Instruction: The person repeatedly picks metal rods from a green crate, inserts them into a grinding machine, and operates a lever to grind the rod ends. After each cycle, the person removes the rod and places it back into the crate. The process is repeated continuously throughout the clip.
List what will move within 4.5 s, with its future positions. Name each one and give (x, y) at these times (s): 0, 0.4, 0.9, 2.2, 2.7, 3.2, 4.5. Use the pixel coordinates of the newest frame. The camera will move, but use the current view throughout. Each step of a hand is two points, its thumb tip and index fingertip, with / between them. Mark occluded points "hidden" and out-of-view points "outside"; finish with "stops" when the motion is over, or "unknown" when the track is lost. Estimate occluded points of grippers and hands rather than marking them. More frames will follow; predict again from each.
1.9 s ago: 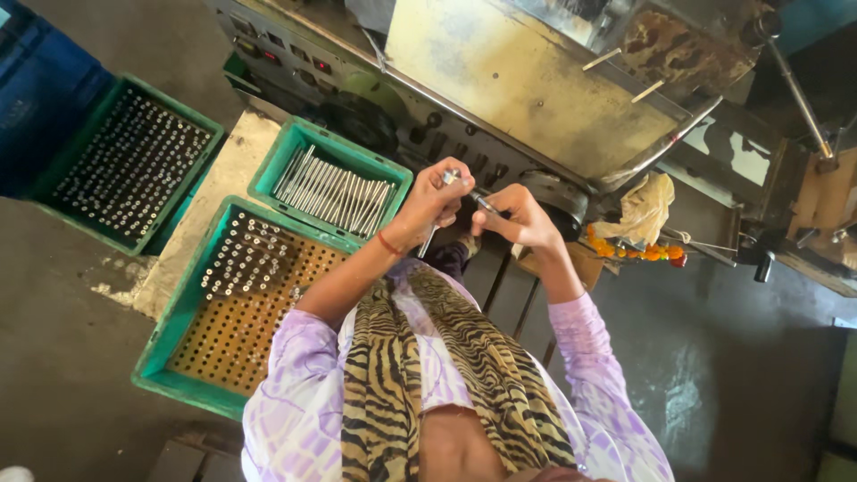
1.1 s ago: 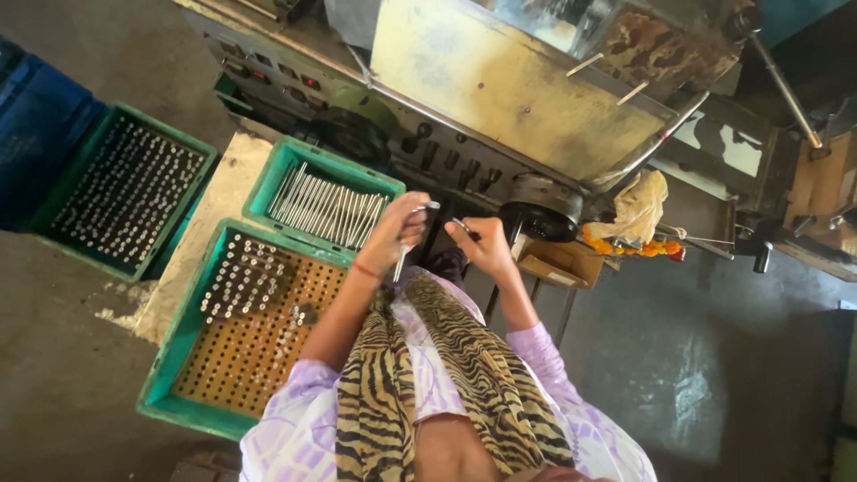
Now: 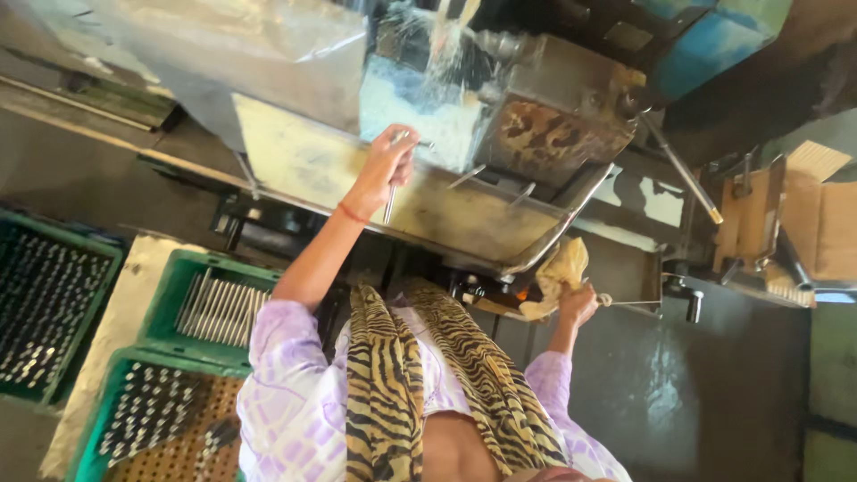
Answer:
steel rod: (391, 194) (458, 67) (454, 65) (473, 10) (444, 16) (447, 14) hidden
steel rod: hidden hidden hidden (463, 18) (432, 23) (433, 34) (235, 296)
metal ring clamp with screw: (406, 139) hidden hidden outside (417, 3) (416, 0) hidden
metal ring clamp with screw: hidden hidden hidden outside (402, 9) (402, 15) (233, 294)
small metal key wrench: (652, 263) (746, 223) hidden hidden hidden hidden (266, 292)
left hand: (415, 137)/(412, 139) (464, 2)/(445, 12) (445, 2)/outside outside outside outside (248, 275)/(250, 298)
right hand: (560, 273)/(577, 277) (740, 201)/(739, 219) (730, 168)/(714, 199) (732, 174)/(715, 200) (733, 175)/(717, 195) (690, 235)/(691, 246) (272, 281)/(273, 296)

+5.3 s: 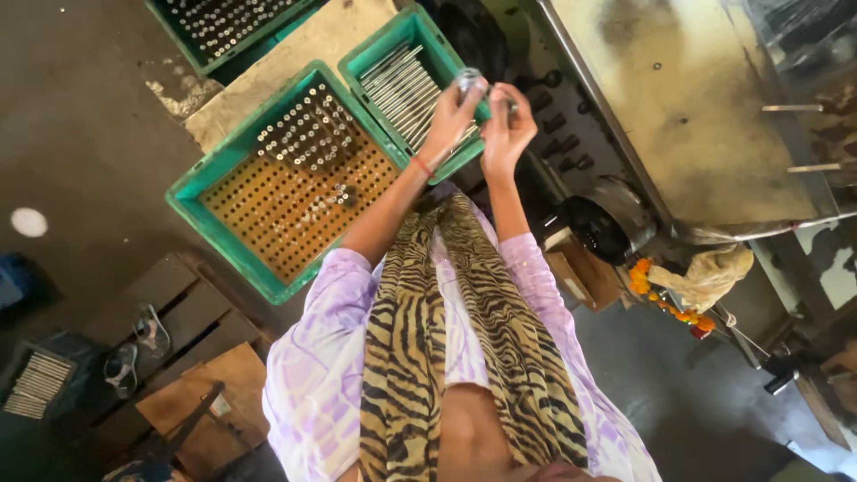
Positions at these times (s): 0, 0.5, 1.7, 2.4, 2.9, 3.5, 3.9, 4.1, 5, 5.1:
steel rod: (462, 96) (446, 137) hidden hidden hidden hidden hidden hidden hidden hidden
steel rod: hidden hidden (479, 176) (514, 183) (479, 195) (529, 188) (504, 222) (512, 210) (425, 156) (397, 164)
metal ring clamp with screw: (469, 82) (547, 132) (510, 128) (521, 179) (531, 158) (541, 183) (545, 187) (538, 192) (428, 151) (399, 160)
small metal key wrench: (510, 110) (570, 161) (544, 158) (534, 189) (549, 187) (562, 214) (560, 228) (559, 229) (562, 281) (577, 272)
left hand: (482, 82)/(485, 87) (421, 149)/(420, 146) (501, 142)/(510, 120) (531, 194)/(531, 174) (548, 169)/(540, 168) (562, 199)/(556, 191) (559, 202)/(554, 196) (558, 209)/(549, 203) (439, 163)/(430, 150) (410, 169)/(398, 159)
right hand: (497, 91)/(499, 85) (569, 156)/(570, 148) (537, 151)/(537, 143) (547, 188)/(532, 188) (551, 184)/(553, 186) (562, 216)/(561, 205) (552, 248)/(554, 248) (552, 241)/(566, 257) (598, 254)/(591, 277) (574, 250)/(568, 271)

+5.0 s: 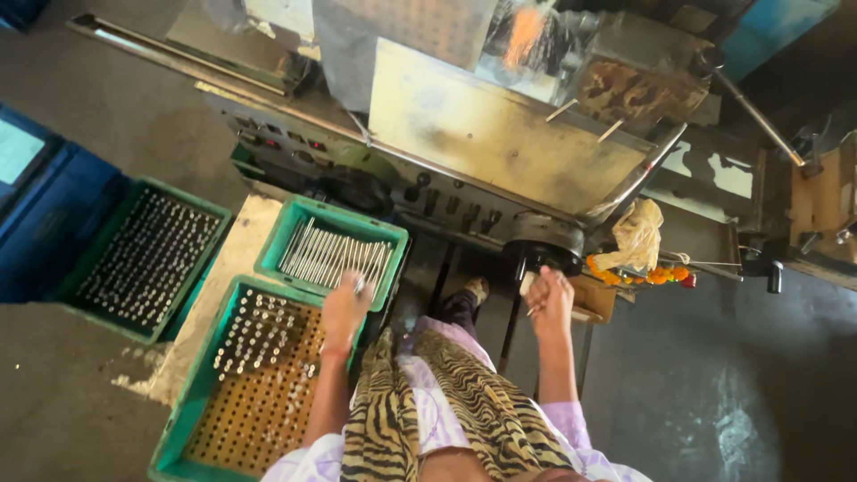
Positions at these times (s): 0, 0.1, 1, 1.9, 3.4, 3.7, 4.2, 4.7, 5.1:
steel machine lever: (761, 118) (761, 118) (761, 118) (756, 94) (751, 108) (754, 102) stops
steel rod: hidden hidden hidden outside outside (549, 2) outside outside outside
steel rod: (358, 285) (340, 307) (465, 171) (549, 37) (543, 27) (550, 25) outside outside outside
metal ring clamp with screw: (358, 280) (341, 303) (467, 167) hidden hidden hidden outside outside outside
small metal key wrench: (534, 309) (539, 294) (572, 189) hidden hidden hidden hidden hidden hidden
left hand: (371, 283)/(359, 279) (353, 304)/(339, 302) (487, 167)/(476, 155) outside outside outside outside outside outside
right hand: (543, 269)/(553, 290) (525, 278)/(534, 298) (553, 185)/(565, 201) (810, 95)/(802, 116) (803, 114)/(791, 138) (813, 106)/(802, 131) (815, 107)/(803, 128) (812, 106)/(800, 130) (820, 104)/(803, 127)

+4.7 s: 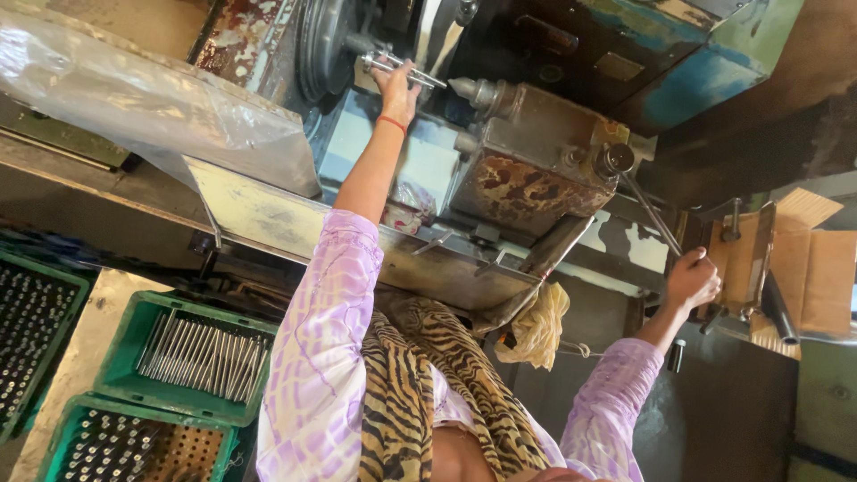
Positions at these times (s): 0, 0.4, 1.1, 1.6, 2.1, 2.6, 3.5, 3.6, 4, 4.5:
steel machine lever: (652, 214) (653, 218) (652, 260) stops
steel rod: (403, 75) (399, 73) (346, 160) (226, 316) (174, 375) (156, 387) (214, 397) (214, 397) hidden hidden
metal ring clamp with screw: (370, 62) (368, 61) (327, 180) (215, 327) (155, 398) (129, 415) (295, 432) (290, 438) (254, 464) (266, 466)
small metal key wrench: hidden hidden hidden hidden hidden hidden (322, 440) (317, 445) (281, 474) (293, 478)
left hand: (414, 50)/(382, 36) (409, 45)/(382, 35) (352, 183)/(349, 178) (238, 321)/(227, 329) (174, 373)/(171, 391) (142, 387)/(150, 410) (174, 477)/(175, 479) outside outside outside
right hand: (704, 242)/(692, 259) (708, 248)/(693, 261) (528, 368)/(521, 360) (282, 333)/(277, 339) (194, 373)/(196, 383) (129, 445)/(138, 432) (312, 443)/(315, 432) (307, 447)/(310, 436) (271, 477)/(275, 462) (284, 480)/(285, 467)

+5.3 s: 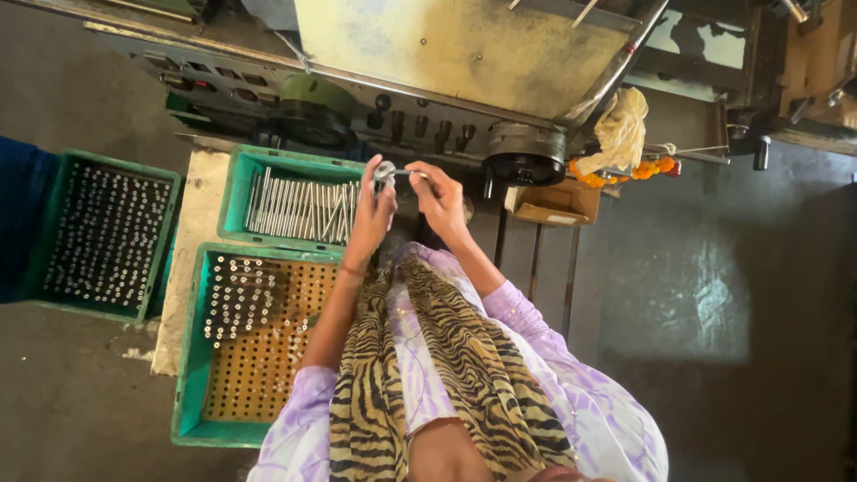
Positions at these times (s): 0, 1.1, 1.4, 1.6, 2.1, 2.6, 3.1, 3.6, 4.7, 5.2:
steel machine lever: (793, 8) (793, 8) (793, 8) (793, 8) (793, 8) (793, 8) (793, 8) (793, 8) outside outside
steel rod: (386, 198) (390, 229) (402, 201) (406, 202) (394, 242) (400, 239) (404, 247) (366, 231) outside outside
metal ring clamp with screw: (386, 171) (400, 178) (407, 188) (411, 192) (413, 192) (411, 191) (422, 201) (367, 181) hidden hidden
small metal key wrench: (419, 175) (432, 187) (441, 199) (447, 203) (441, 210) (450, 205) (451, 207) (465, 195) hidden hidden
left hand: (391, 190)/(378, 162) (418, 178)/(412, 180) (432, 187)/(422, 189) (437, 190)/(427, 190) (428, 192)/(425, 194) (433, 189)/(424, 193) (418, 189)/(420, 195) (366, 182)/(360, 188) outside outside
right hand: (414, 178)/(410, 169) (430, 188)/(437, 183) (437, 199)/(446, 199) (447, 204)/(448, 196) (434, 227)/(435, 233) (446, 217)/(460, 229) (437, 207)/(450, 210) (465, 181)/(468, 184) outside outside

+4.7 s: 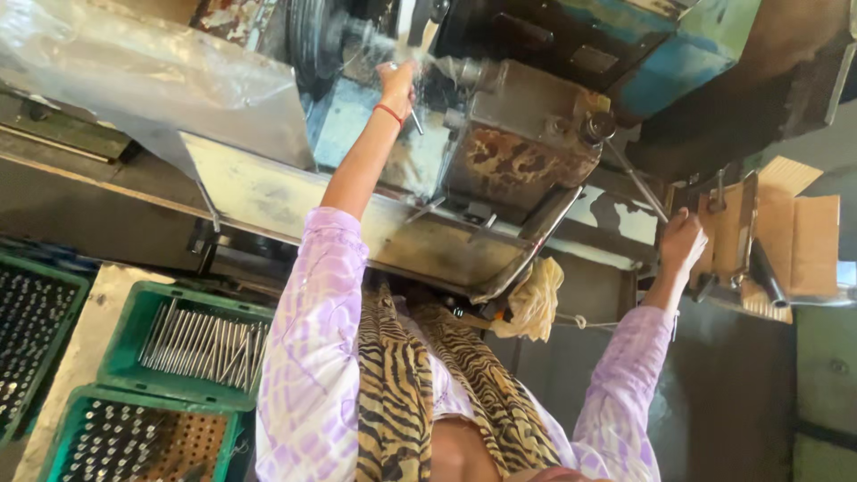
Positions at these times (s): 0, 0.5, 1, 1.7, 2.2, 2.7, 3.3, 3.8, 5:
steel rod: hidden hidden (402, 46) (426, 50) (404, 57) (394, 47) (358, 111) (227, 269) (196, 343)
steel rod: (412, 114) (408, 98) (408, 89) (435, 46) (413, 52) (408, 42) (397, 48) (397, 48) hidden
metal ring clamp with screw: hidden hidden hidden (411, 15) (384, 37) (373, 25) (337, 28) hidden hidden
metal ring clamp with screw: hidden hidden (374, 33) (398, 16) (371, 38) (361, 37) (358, 93) (226, 262) (172, 339)
left hand: (420, 44)/(405, 52) (409, 41)/(401, 39) (407, 34)/(400, 27) (433, 17)/(417, 5) (409, 28)/(385, 20) (401, 16)/(373, 11) (379, 100)/(375, 108) (245, 261)/(232, 264) (206, 338)/(218, 347)
right hand: (683, 198)/(679, 212) (688, 199)/(679, 222) (690, 202)/(677, 226) (697, 200)/(685, 222) (700, 200)/(685, 219) (679, 222)/(686, 228) (527, 330)/(519, 330) (353, 282)/(353, 288) (184, 350)/(187, 343)

